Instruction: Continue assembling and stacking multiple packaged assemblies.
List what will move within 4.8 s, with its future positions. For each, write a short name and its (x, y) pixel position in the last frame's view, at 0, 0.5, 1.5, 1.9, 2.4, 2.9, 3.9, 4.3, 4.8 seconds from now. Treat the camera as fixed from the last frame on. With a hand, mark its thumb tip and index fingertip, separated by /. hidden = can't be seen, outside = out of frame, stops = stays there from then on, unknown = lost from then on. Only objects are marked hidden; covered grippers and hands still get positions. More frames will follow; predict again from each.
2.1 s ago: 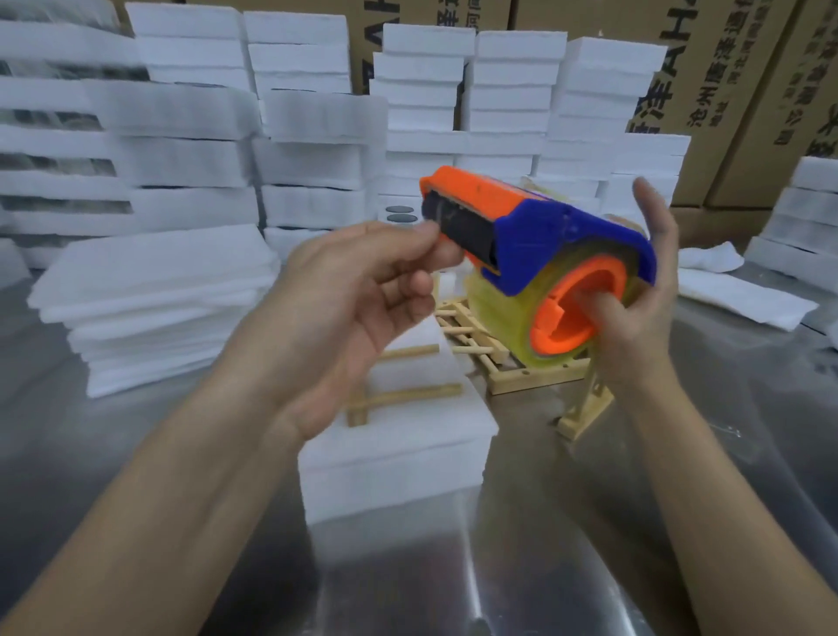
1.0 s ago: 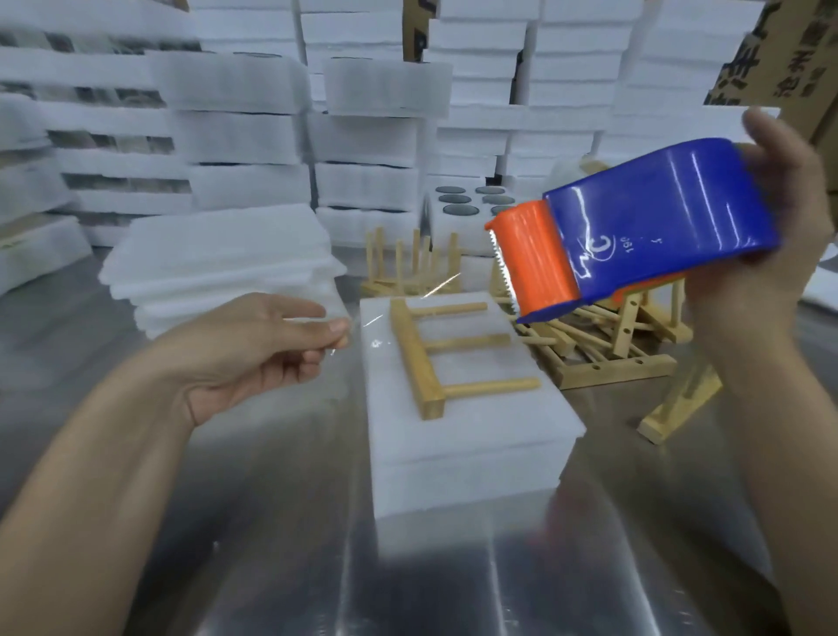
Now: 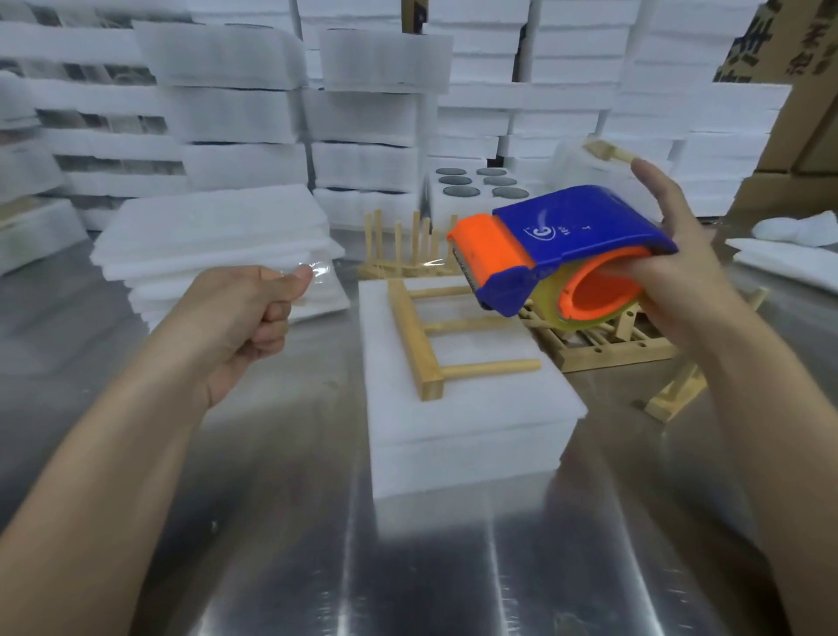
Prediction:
blue and orange tape dispenser: (566, 256) (561, 276) (547, 301) (547, 291) (639, 294) (637, 299) (645, 295) (638, 289) (638, 280)
left hand: (313, 268)/(265, 284) (331, 299)/(290, 318) (333, 280)/(335, 264) (433, 303)/(416, 303) (436, 305)/(415, 277) (517, 293)/(498, 306) (523, 301)/(513, 316) (523, 289)/(528, 305) (534, 288)/(545, 296)
right hand: (580, 257)/(626, 163) (581, 279)/(613, 182) (585, 316)/(581, 221) (596, 296)/(621, 188) (697, 300)/(698, 219) (683, 300)/(696, 219) (702, 296)/(695, 236) (697, 288)/(684, 220) (674, 282)/(687, 211)

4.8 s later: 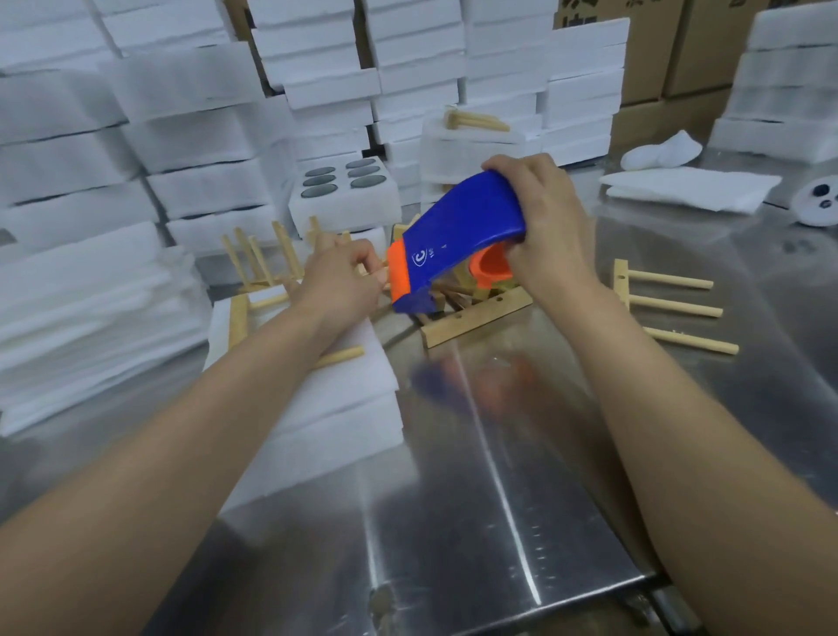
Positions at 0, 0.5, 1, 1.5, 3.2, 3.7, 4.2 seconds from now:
blue and orange tape dispenser: (461, 243) (573, 271) (567, 279) stops
white foam package: (314, 400) (314, 400) (314, 400) (315, 392) (286, 362) (287, 356) (277, 349)
three-peg wooden rack: (268, 328) (268, 328) (268, 328) (270, 331) (248, 326) (252, 329) (238, 316)
left hand: (374, 273)/(375, 279) (374, 287)/(359, 272) (375, 236)/(363, 278) (369, 244)/(381, 289) (206, 294)/(240, 292) (188, 310)/(175, 266) (179, 289)/(229, 297)
right hand: (499, 236)/(487, 166) (618, 240)/(612, 227) (568, 190)/(555, 161) (385, 310)/(404, 288) (348, 247)/(354, 229) (355, 258)/(306, 282) (370, 256)/(348, 272)

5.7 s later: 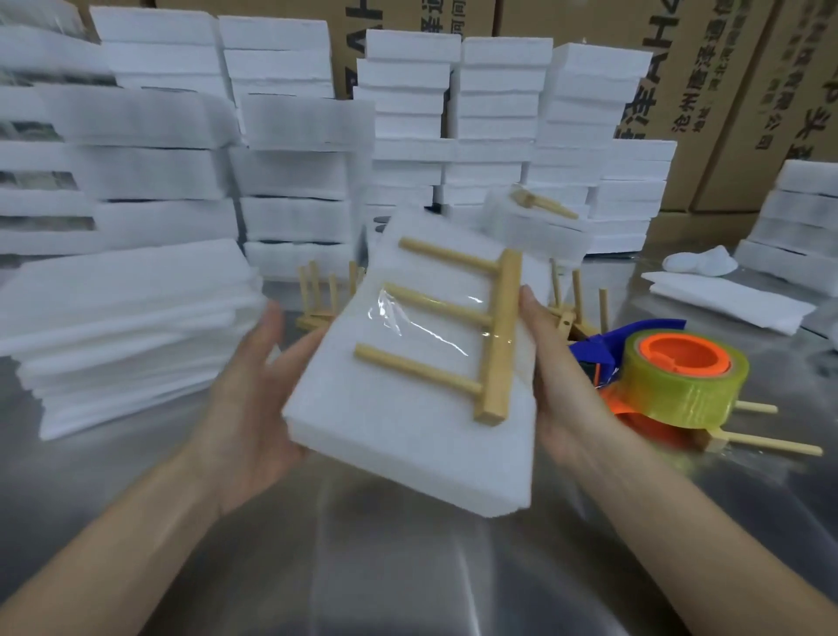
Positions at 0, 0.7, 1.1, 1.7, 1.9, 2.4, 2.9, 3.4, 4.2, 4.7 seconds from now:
white foam package: (426, 361) (589, 159) (564, 171) (541, 182) (547, 185) stops
three-peg wooden rack: (452, 315) (598, 99) (570, 126) (546, 149) (563, 158) stops
foam tray with six glass cups: (382, 229) (382, 229) (382, 229) (382, 229) (382, 229) (397, 235) (371, 401) (375, 468) stops
white foam sheet: (124, 286) (124, 286) (124, 286) (124, 286) (124, 286) (124, 286) (124, 286) (155, 271) (394, 351) (371, 382)
left hand: (296, 307)/(375, 323) (351, 358)/(373, 349) unknown
right hand: (522, 290)/(468, 310) (649, 136)/(642, 144) unknown

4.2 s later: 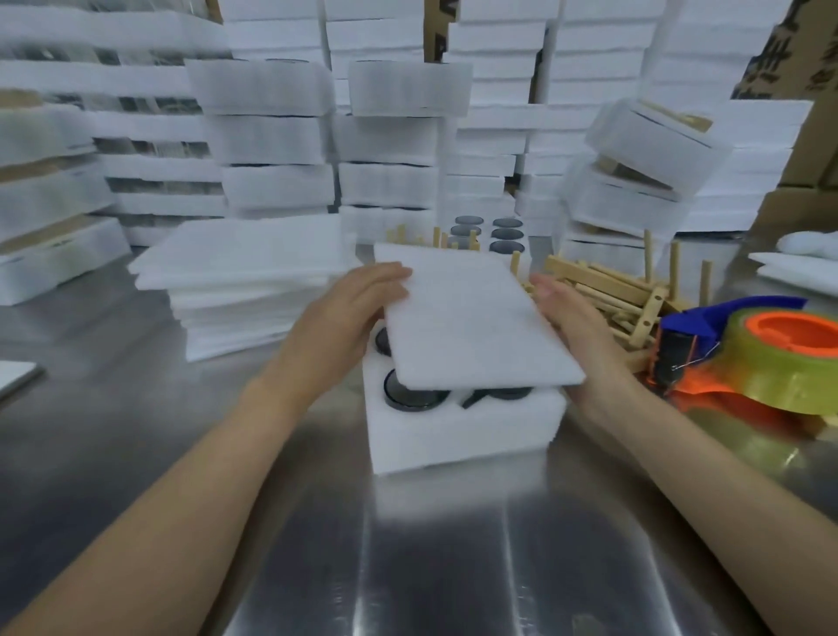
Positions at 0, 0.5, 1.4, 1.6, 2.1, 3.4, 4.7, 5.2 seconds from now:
white foam sheet: (471, 315) (450, 341) (453, 342) (454, 343) (483, 349) stops
three-peg wooden rack: hidden hidden hidden hidden (542, 319) (450, 324) (464, 330) (464, 330)
left hand: (384, 307)/(414, 293) (297, 323)/(258, 244) (395, 312)/(414, 319) (399, 320)/(417, 319) (402, 322)/(417, 317) (403, 319)/(411, 314) (404, 300)/(429, 309) unknown
right hand: (529, 294)/(519, 280) (499, 331)/(485, 297) (498, 334)/(475, 315) (499, 336)/(475, 319) (560, 339)/(538, 322) (478, 351)/(476, 344) (516, 295)/(519, 307) unknown

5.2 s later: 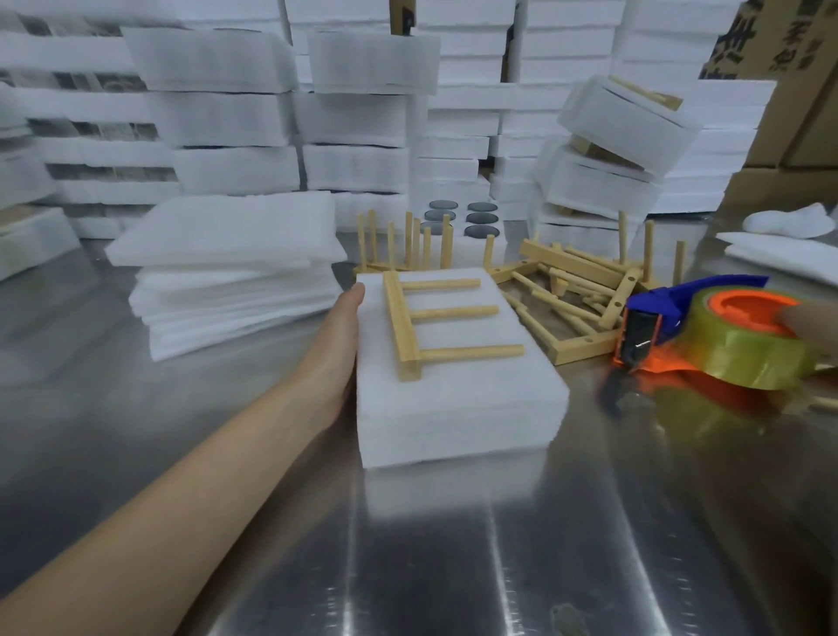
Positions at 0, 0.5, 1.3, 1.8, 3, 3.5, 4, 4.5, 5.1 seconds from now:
blue and orange tape dispenser: hidden hidden (529, 236) (586, 226) (618, 228) (638, 222) (637, 219) (620, 226) (614, 234)

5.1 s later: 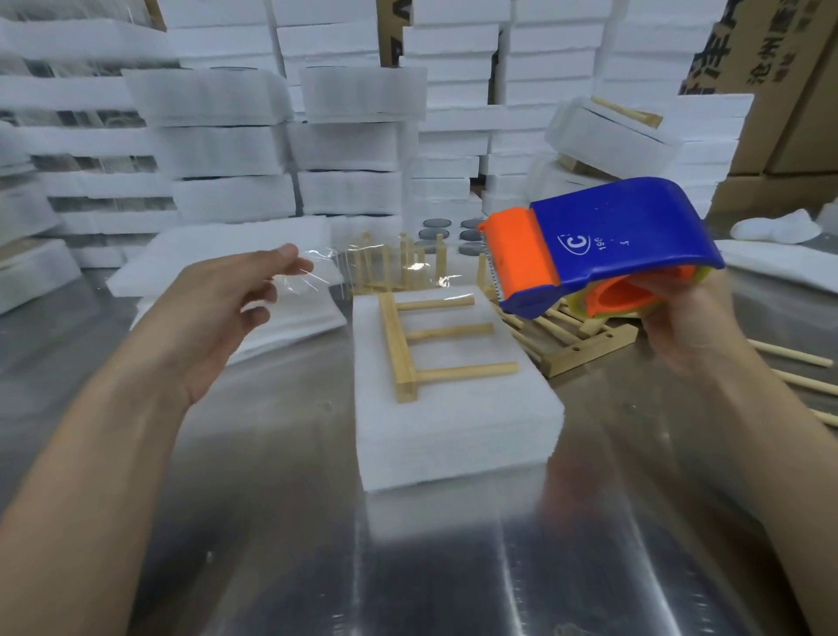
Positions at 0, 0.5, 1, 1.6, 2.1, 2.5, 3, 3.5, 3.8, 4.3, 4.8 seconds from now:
blue and orange tape dispenser: (602, 249) (595, 250) (593, 250) (574, 268) (547, 299) (546, 308) (544, 308) (547, 292) (609, 285) (615, 291) (640, 287)
left hand: (297, 250)/(313, 271) (292, 241)/(310, 249) (298, 242)/(302, 259) (288, 256)/(293, 277) (304, 337)/(291, 365) (346, 398)/(335, 418) (357, 364)/(360, 367) (416, 331)/(408, 316) (413, 329)/(412, 293) (414, 330)/(424, 286) (411, 332)/(411, 285)
right hand: (618, 264)/(635, 215) (610, 265)/(628, 216) (613, 253)/(633, 211) (592, 279)/(605, 235) (583, 314)/(581, 275) (574, 330)/(572, 296) (575, 331)/(575, 291) (594, 308)/(589, 241) (667, 288)/(670, 223) (667, 294)/(673, 213) (670, 281)/(690, 236)

